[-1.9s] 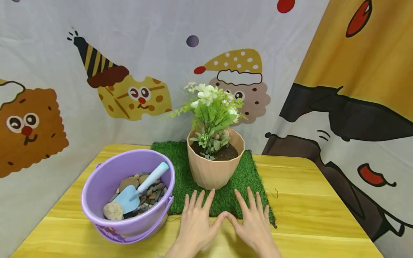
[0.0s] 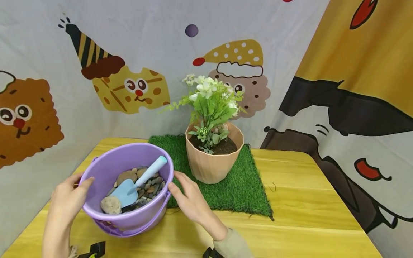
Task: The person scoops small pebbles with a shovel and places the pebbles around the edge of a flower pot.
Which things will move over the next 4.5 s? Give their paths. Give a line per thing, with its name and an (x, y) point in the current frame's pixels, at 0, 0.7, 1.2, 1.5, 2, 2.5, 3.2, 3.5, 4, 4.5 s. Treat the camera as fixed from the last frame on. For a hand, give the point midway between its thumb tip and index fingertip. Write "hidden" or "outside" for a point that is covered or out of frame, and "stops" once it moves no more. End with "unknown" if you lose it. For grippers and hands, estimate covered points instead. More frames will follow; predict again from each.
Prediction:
purple plastic bucket: (128, 188) (129, 189) (129, 189) (129, 189) (131, 189) (146, 189) (169, 195) (177, 198) (192, 203) (200, 204)
left hand: (87, 175) (88, 178) (89, 177) (87, 176) (90, 175) (107, 174) (128, 178) (137, 182) (152, 189) (163, 193)
right hand: (170, 177) (167, 176) (166, 177) (166, 176) (170, 177) (184, 179) (207, 187) (216, 191) (231, 194) (240, 194)

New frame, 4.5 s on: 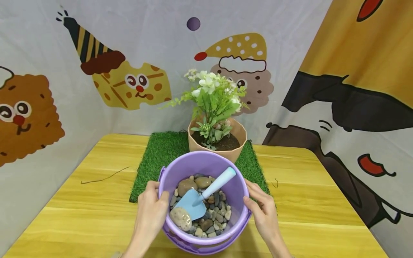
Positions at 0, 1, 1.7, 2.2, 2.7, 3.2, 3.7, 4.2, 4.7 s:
light blue toy shovel: (201, 199) (199, 199) (199, 199) (199, 199) (200, 197) (203, 203) (204, 205) (202, 197) (216, 182)
large beige stone: (181, 219) (181, 219) (181, 219) (181, 219) (182, 215) (188, 220) (186, 220) (183, 211) (198, 188)
left hand: (166, 190) (163, 181) (166, 173) stops
right hand: (244, 191) (224, 174) (215, 184) (217, 188) (217, 184) (220, 188) (219, 192) (222, 184) (245, 175)

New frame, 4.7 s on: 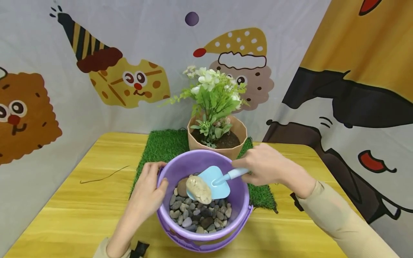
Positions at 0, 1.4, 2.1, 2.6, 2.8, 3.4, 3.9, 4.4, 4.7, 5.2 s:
light blue toy shovel: (217, 181) (237, 137) (231, 138) (229, 139) (227, 140) (231, 136) (233, 135) (217, 172) (213, 187) (211, 195)
large beige stone: (199, 189) (217, 137) (212, 140) (209, 143) (207, 145) hidden hidden hidden hidden hidden
right hand: (246, 174) (258, 138) (254, 135) (251, 135) (248, 135) (257, 131) (265, 134) (245, 159) (237, 171) (231, 179)

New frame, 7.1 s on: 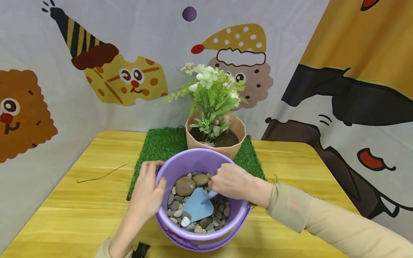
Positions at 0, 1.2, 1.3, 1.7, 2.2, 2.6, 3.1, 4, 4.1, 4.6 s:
light blue toy shovel: (203, 201) (199, 204) (198, 202) (197, 197) (206, 187) (219, 168) (238, 142) (238, 135) (237, 135) (234, 134)
pair of gray oblong pebbles: (187, 216) (182, 223) (179, 220) (176, 212) (186, 198) (199, 174) (219, 143) (219, 138) (218, 139) hidden
right hand: (218, 186) (217, 190) (217, 187) (218, 183) (232, 175) (246, 162) (264, 143) (262, 133) (262, 131) (259, 129)

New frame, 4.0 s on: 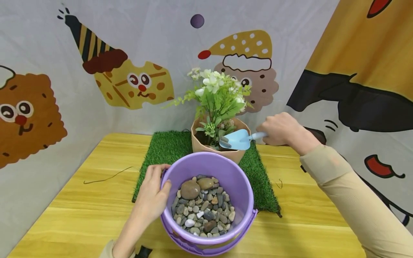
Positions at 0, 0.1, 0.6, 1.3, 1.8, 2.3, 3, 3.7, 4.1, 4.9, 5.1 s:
light blue toy shovel: (243, 139) (242, 139) (240, 138) (232, 146) (220, 186) (223, 186) (208, 205) (209, 204) (207, 205) stops
right hand: (268, 137) (267, 136) (265, 133) (263, 143) (243, 169) (239, 171) (227, 188) stops

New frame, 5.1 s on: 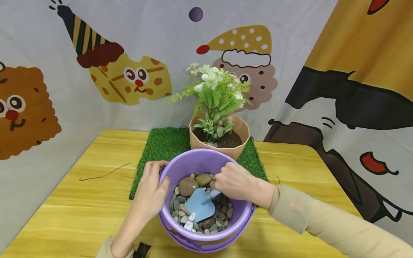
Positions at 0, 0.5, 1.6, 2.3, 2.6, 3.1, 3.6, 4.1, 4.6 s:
light blue toy shovel: (204, 201) (199, 205) (215, 187) (235, 159) (245, 146) (249, 136) (245, 134) (243, 132) (242, 131)
small bunch of tan, white and gray pebbles: (188, 214) (185, 220) (199, 199) (219, 164) (229, 148) (233, 138) (229, 139) (226, 141) hidden
right hand: (222, 186) (218, 189) (243, 176) (263, 157) (271, 148) (275, 137) (270, 133) (266, 127) (267, 125)

